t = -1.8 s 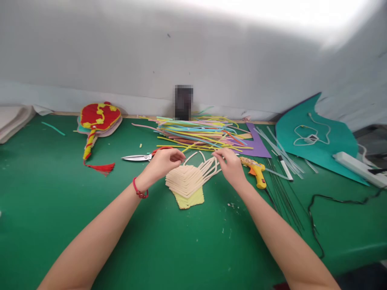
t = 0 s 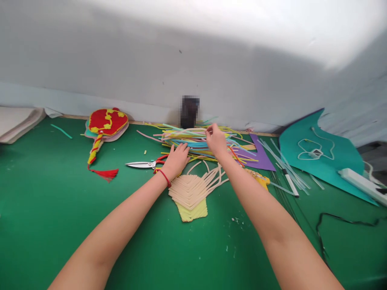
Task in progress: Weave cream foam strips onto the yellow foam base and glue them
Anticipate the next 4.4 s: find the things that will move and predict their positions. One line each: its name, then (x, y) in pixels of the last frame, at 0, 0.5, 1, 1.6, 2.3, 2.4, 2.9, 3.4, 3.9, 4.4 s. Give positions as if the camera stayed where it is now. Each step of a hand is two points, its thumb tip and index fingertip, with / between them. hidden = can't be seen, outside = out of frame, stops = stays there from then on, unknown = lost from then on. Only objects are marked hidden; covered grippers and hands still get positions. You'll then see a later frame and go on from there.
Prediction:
cream fuzzy strip: (195, 130) (230, 89) (233, 199) (239, 192) (243, 198) stops
left hand: (189, 157)/(192, 149) (182, 158)/(186, 157) (170, 199)/(169, 204) (162, 195)/(161, 196) (183, 219)/(186, 198) (184, 221)/(187, 198) (183, 223)/(188, 203) (185, 228)/(190, 206) (190, 232)/(191, 206) (190, 230)/(189, 204)
right hand: (207, 130)/(207, 131) (220, 126)/(222, 126) (221, 195)/(218, 196) (233, 188)/(233, 185) (199, 218)/(191, 213) (199, 217)/(191, 214) (201, 214)/(191, 210) (201, 213)/(190, 209) (200, 214)/(191, 209) (196, 219)/(191, 196)

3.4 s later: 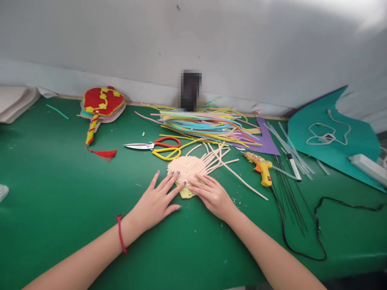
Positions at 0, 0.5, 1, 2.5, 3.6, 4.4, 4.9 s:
cream fuzzy strip: (240, 179) (240, 179) (240, 179) (238, 186) (227, 191) stops
left hand: (181, 206)/(187, 186) (186, 209)/(187, 186) (186, 207)/(186, 184) (178, 204)/(183, 204) (171, 190)/(174, 183) (168, 173)/(171, 159) (167, 180)/(167, 174)
right hand: (197, 192)/(187, 189) (197, 193)/(187, 189) (192, 198)/(188, 177) (218, 175)/(215, 178) (208, 182)/(202, 178) (208, 181)/(202, 178) (212, 179)/(207, 179)

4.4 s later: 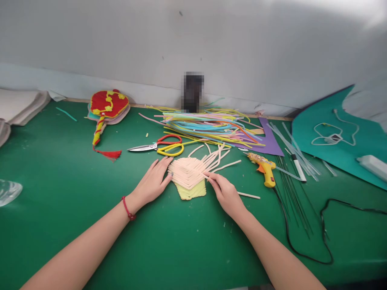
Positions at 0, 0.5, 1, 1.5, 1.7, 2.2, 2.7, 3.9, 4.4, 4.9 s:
cream fuzzy strip: (230, 191) (232, 193) (229, 190) (216, 189) (215, 189) (215, 188) (214, 188) (211, 190) (212, 190) (214, 182)
left hand: (171, 173)/(174, 159) (170, 179)/(170, 174) (171, 180)/(171, 172) (180, 200)/(182, 185) (187, 211)/(188, 192) (187, 209)/(182, 185) (186, 209)/(184, 185) (187, 209)/(185, 186) (186, 205)/(184, 184) (187, 205)/(185, 183)
right hand: (210, 181)/(204, 178) (215, 179)/(210, 179) (210, 182)/(206, 183) (205, 192)/(200, 191) (204, 191)/(199, 190) (203, 190)/(199, 190) (201, 190)/(198, 187) (190, 185)/(192, 190) (190, 185)/(191, 187) (190, 185)/(189, 187)

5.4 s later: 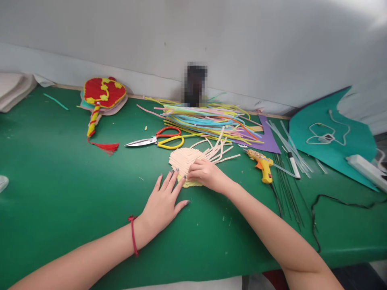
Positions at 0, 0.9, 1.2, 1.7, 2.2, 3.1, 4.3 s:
cream fuzzy strip: (204, 161) (206, 167) (207, 167) (208, 166) (208, 165) (208, 167) (207, 171)
yellow hot glue gun: (263, 162) (263, 162) (263, 162) (263, 162) (263, 162) (262, 163) (238, 162)
left hand: (188, 200)/(185, 178) (187, 202)/(189, 181) (187, 201)/(188, 180) (188, 201)/(188, 180) (187, 200)/(188, 180) (185, 197)/(186, 177) (186, 184)/(187, 189)
right hand: (186, 177)/(187, 181) (206, 173)/(202, 173) (206, 172)/(204, 173) (205, 170)/(205, 171) (216, 166)/(212, 166) (259, 162)/(264, 167) (230, 171)/(241, 167)

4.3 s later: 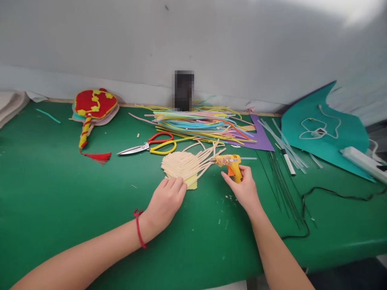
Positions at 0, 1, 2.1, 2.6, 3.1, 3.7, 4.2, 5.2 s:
cream fuzzy strip: (200, 175) (197, 184) (196, 184) (198, 182) stops
yellow hot glue gun: (230, 164) (210, 172) (212, 171) (217, 170) (222, 169) (216, 170) (222, 169) (229, 165)
left hand: (179, 189)/(180, 194) (185, 205)/(186, 192) (185, 205)/(185, 192) (186, 204)/(185, 192) (185, 205)/(185, 192) (186, 204)/(185, 192) (185, 205)/(185, 192) (183, 207)/(184, 192)
right hand: (223, 173)/(235, 168) (213, 183)/(215, 176) (217, 183)/(217, 177) (220, 181)/(223, 174) (224, 180)/(228, 173) (220, 182)/(222, 175) (225, 180)/(227, 172) (226, 176)/(234, 169)

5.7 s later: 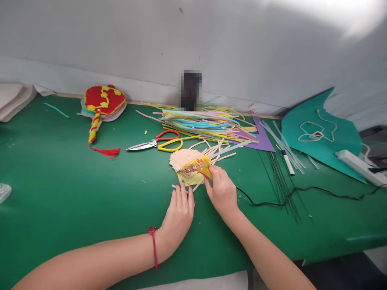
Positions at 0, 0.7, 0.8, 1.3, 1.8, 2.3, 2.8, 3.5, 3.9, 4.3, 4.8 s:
cream fuzzy strip: (201, 180) (201, 182) (201, 182) (202, 181) (203, 180) (206, 176) (206, 167) (204, 169) stops
yellow hot glue gun: (201, 165) (201, 166) (202, 167) (208, 172) (214, 176) (245, 170) (256, 166) (255, 158) stops
left hand: (188, 204)/(191, 188) (187, 205)/(190, 188) (188, 204)/(190, 188) (187, 204)/(190, 188) (187, 204)/(189, 188) (188, 195)/(190, 194) (185, 183)/(187, 185) (195, 184)/(194, 184) (193, 179)/(194, 183) (192, 179)/(195, 183) (191, 177)/(193, 182)
right hand: (208, 176)/(206, 165) (210, 177)/(207, 166) (210, 177)/(208, 167) (217, 183)/(214, 174) (221, 186)/(219, 178) (236, 179)/(248, 174) (249, 172)/(259, 170) (195, 98)/(199, 98) (184, 109)/(193, 103) (184, 108)/(192, 105) (187, 103)/(192, 103)

